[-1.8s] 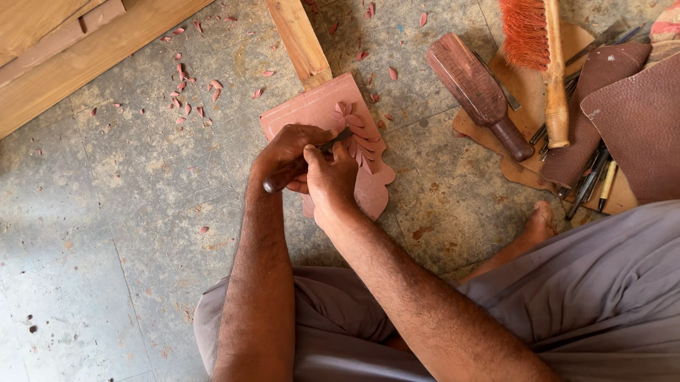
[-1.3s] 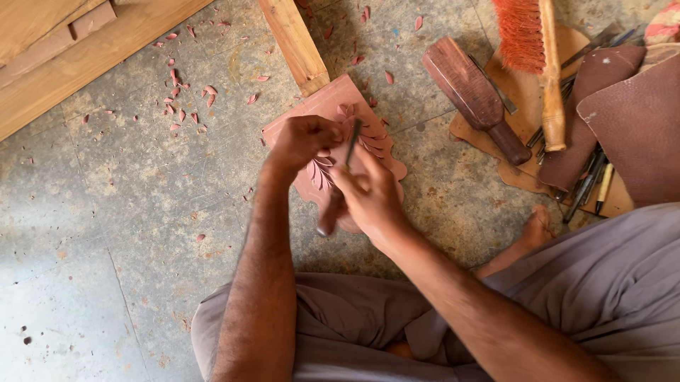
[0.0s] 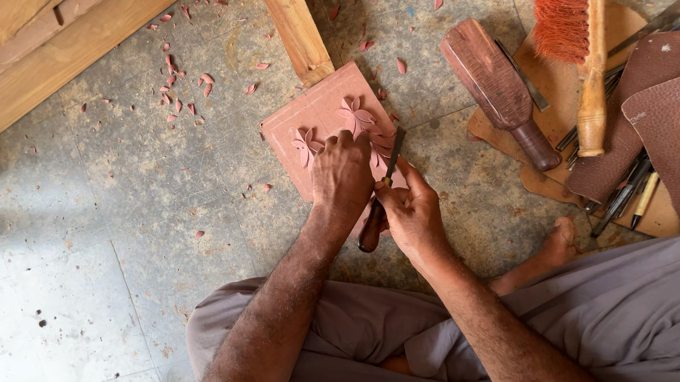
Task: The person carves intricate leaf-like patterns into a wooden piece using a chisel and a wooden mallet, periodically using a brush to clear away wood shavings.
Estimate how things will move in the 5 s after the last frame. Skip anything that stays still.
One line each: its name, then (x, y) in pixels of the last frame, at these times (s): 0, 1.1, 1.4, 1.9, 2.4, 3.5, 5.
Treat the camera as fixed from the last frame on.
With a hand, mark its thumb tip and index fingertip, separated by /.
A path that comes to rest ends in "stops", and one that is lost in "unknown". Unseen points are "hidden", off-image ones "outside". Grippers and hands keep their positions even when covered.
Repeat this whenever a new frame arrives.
chisel with dark wooden handle: (382, 189) (357, 191) (359, 188) (351, 184) (352, 188) (326, 174) (385, 202)
left hand: (358, 156)/(361, 135) (365, 155)/(362, 166) (365, 154)/(362, 164) (359, 151)/(357, 161) (363, 147)/(362, 156) (351, 136)/(356, 150) (372, 166)/(371, 176)
right hand: (380, 186)/(393, 155) (352, 189)/(365, 160) (352, 186)/(360, 159) (342, 180)/(346, 160) (344, 188)/(357, 160) (325, 155)/(328, 162) (377, 205)/(382, 167)

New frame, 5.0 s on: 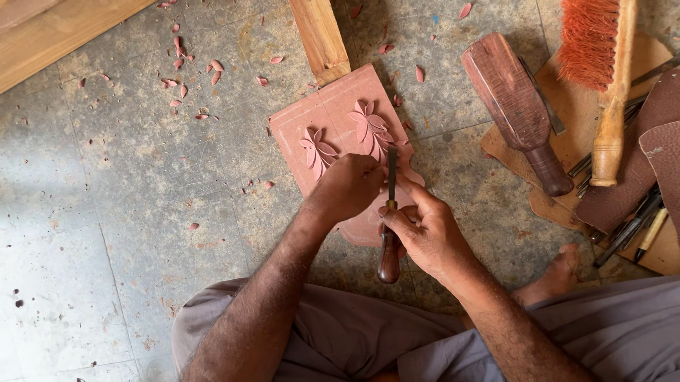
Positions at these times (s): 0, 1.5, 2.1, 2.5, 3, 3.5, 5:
chisel with dark wooden handle: (391, 210) (371, 200) (353, 187) (364, 192) (361, 193) (363, 183) (383, 212)
left hand: (380, 172)/(378, 182) (377, 165)/(366, 181) (370, 151)/(365, 166) (372, 158)/(366, 171) (371, 159)/(365, 172) (363, 140)/(368, 154) (380, 171)/(377, 182)
right hand: (383, 213)/(391, 173) (364, 202)/(379, 169) (348, 184)/(355, 164) (356, 185)/(359, 166) (352, 184)/(352, 170) (359, 182)/(375, 152) (377, 219)/(384, 175)

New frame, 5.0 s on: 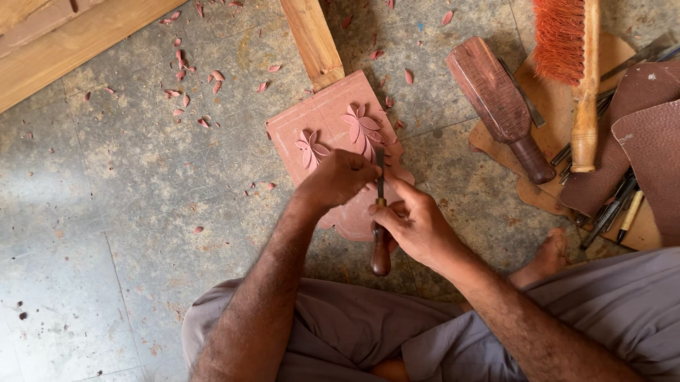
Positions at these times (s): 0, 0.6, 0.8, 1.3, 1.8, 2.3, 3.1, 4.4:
chisel with dark wooden handle: (380, 209) (382, 206) (375, 205) (369, 195) (386, 211) (379, 210) (370, 206) (376, 210)
left hand: (376, 169)/(374, 181) (378, 172)/(374, 186) (374, 170)/(366, 186) (362, 152)/(363, 160) (354, 156)/(352, 159) (377, 176)/(371, 193) (371, 169)/(365, 185) (374, 175)/(366, 190)
right hand: (375, 215)/(381, 173) (377, 208)/(384, 176) (372, 208)/(382, 177) (364, 198)/(373, 157) (376, 212)/(382, 175) (374, 215)/(378, 180) (364, 204)/(365, 175) (370, 210)/(380, 175)

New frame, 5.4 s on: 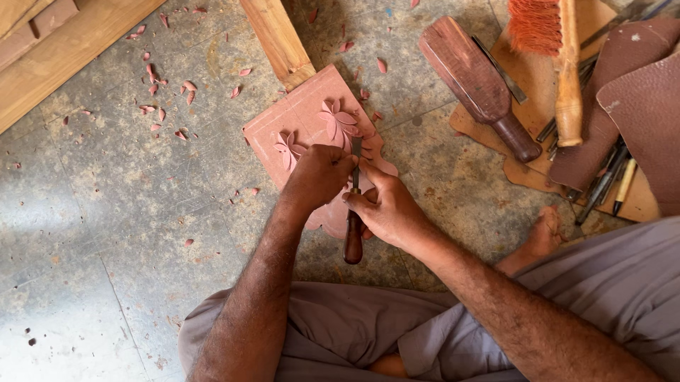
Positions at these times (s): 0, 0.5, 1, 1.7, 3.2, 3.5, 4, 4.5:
chisel with dark wooden handle: (355, 197) (359, 200) (363, 204) (362, 205) (372, 208) (370, 202) (395, 182) (418, 158)
left hand: (354, 160)/(350, 174) (358, 162)/(351, 176) (362, 165)/(357, 179) (359, 163)/(354, 179) (359, 162)/(362, 169) (356, 164)/(354, 167) (355, 148)/(357, 132) (367, 155)/(366, 137)
right hand: (347, 201)/(359, 158) (350, 204)/(359, 159) (354, 207)/(366, 164) (353, 208)/(365, 167) (371, 199)/(364, 176) (367, 192)/(357, 176) (393, 174)/(383, 164) (410, 146)/(402, 145)

